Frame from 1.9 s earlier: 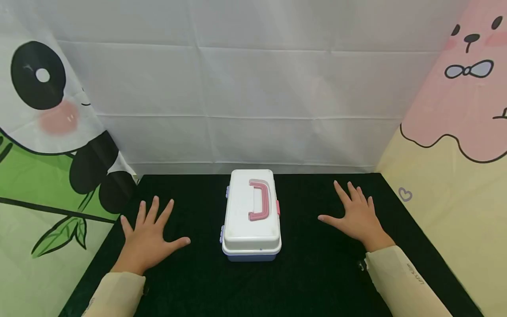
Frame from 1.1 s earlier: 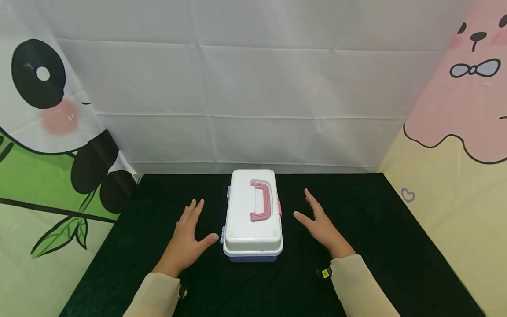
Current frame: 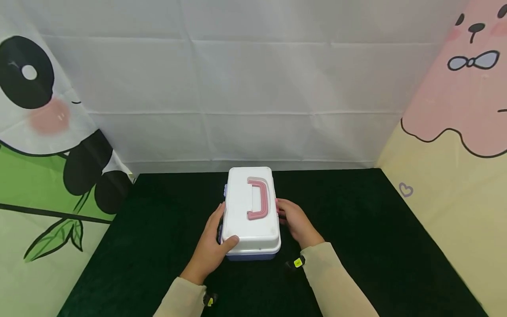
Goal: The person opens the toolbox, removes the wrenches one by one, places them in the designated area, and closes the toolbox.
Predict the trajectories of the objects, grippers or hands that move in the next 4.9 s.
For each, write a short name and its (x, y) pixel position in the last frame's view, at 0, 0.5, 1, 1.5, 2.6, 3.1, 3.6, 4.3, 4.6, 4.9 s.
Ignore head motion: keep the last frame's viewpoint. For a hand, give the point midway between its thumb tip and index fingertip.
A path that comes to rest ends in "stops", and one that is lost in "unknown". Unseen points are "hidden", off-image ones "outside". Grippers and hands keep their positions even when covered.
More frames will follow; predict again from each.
left hand: (226, 217) (235, 221) stops
right hand: (268, 199) (267, 201) (268, 201) (268, 201) (270, 200) (272, 200) (277, 201) (282, 206) (281, 211) (281, 222)

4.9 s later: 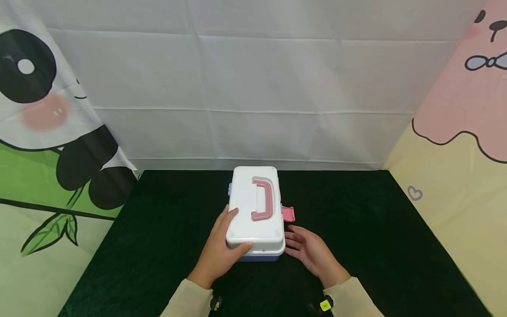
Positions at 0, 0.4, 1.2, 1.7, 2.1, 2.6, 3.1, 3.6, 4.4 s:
right hand: (285, 223) (273, 235) (268, 235) stops

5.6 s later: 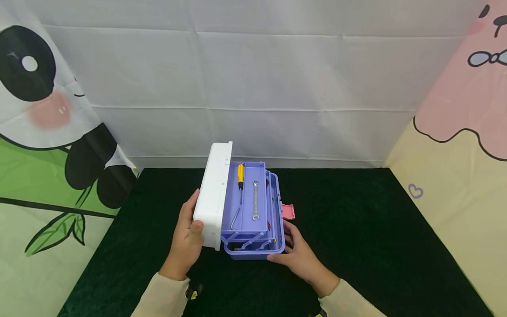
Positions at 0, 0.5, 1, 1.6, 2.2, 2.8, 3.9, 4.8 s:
white and purple toolbox with pink handle: (242, 208) (232, 208) (226, 209) stops
left hand: (194, 203) (169, 206) (157, 212) (159, 226) (169, 239) (183, 232) (180, 235) (178, 236)
right hand: (268, 234) (268, 234) (267, 234) (270, 234) (271, 233) (271, 232) (263, 213) (207, 195)

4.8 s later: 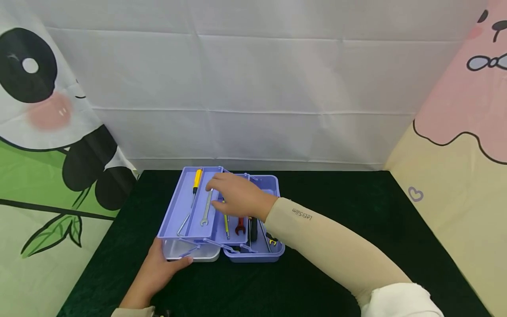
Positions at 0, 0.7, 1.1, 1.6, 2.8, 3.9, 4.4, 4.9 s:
small silver wrench: (208, 206) (206, 209) (209, 210) (207, 209) (205, 217) (268, 210) (308, 206) (317, 207)
right hand: (203, 198) (195, 212) (192, 212) (195, 213) (194, 218) (260, 208) (296, 207) (305, 207)

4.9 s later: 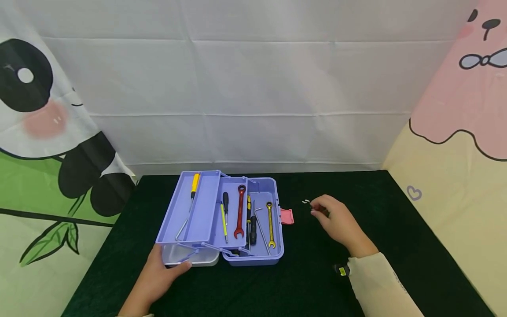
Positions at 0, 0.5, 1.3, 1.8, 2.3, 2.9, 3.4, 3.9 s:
small silver wrench: (314, 208) (309, 217) (301, 217) stops
right hand: (303, 209) (300, 209) (292, 209) (293, 210) (292, 214) (293, 214) (293, 214) (290, 197)

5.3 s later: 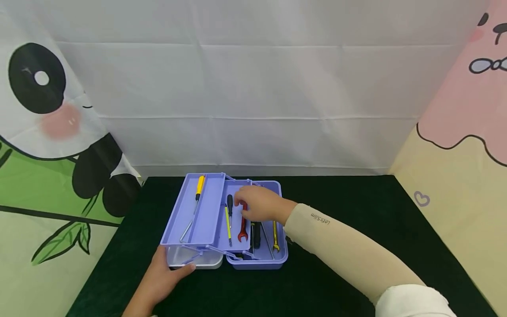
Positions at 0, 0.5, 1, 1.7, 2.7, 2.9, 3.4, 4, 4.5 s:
red wrench: (244, 216) (244, 215) (241, 214) (243, 214) (242, 220) (242, 219) (234, 218) (245, 201) (273, 182)
right hand: (232, 208) (234, 219) (233, 227) (234, 228) (235, 227) (234, 226) (228, 222) (234, 209) (261, 190)

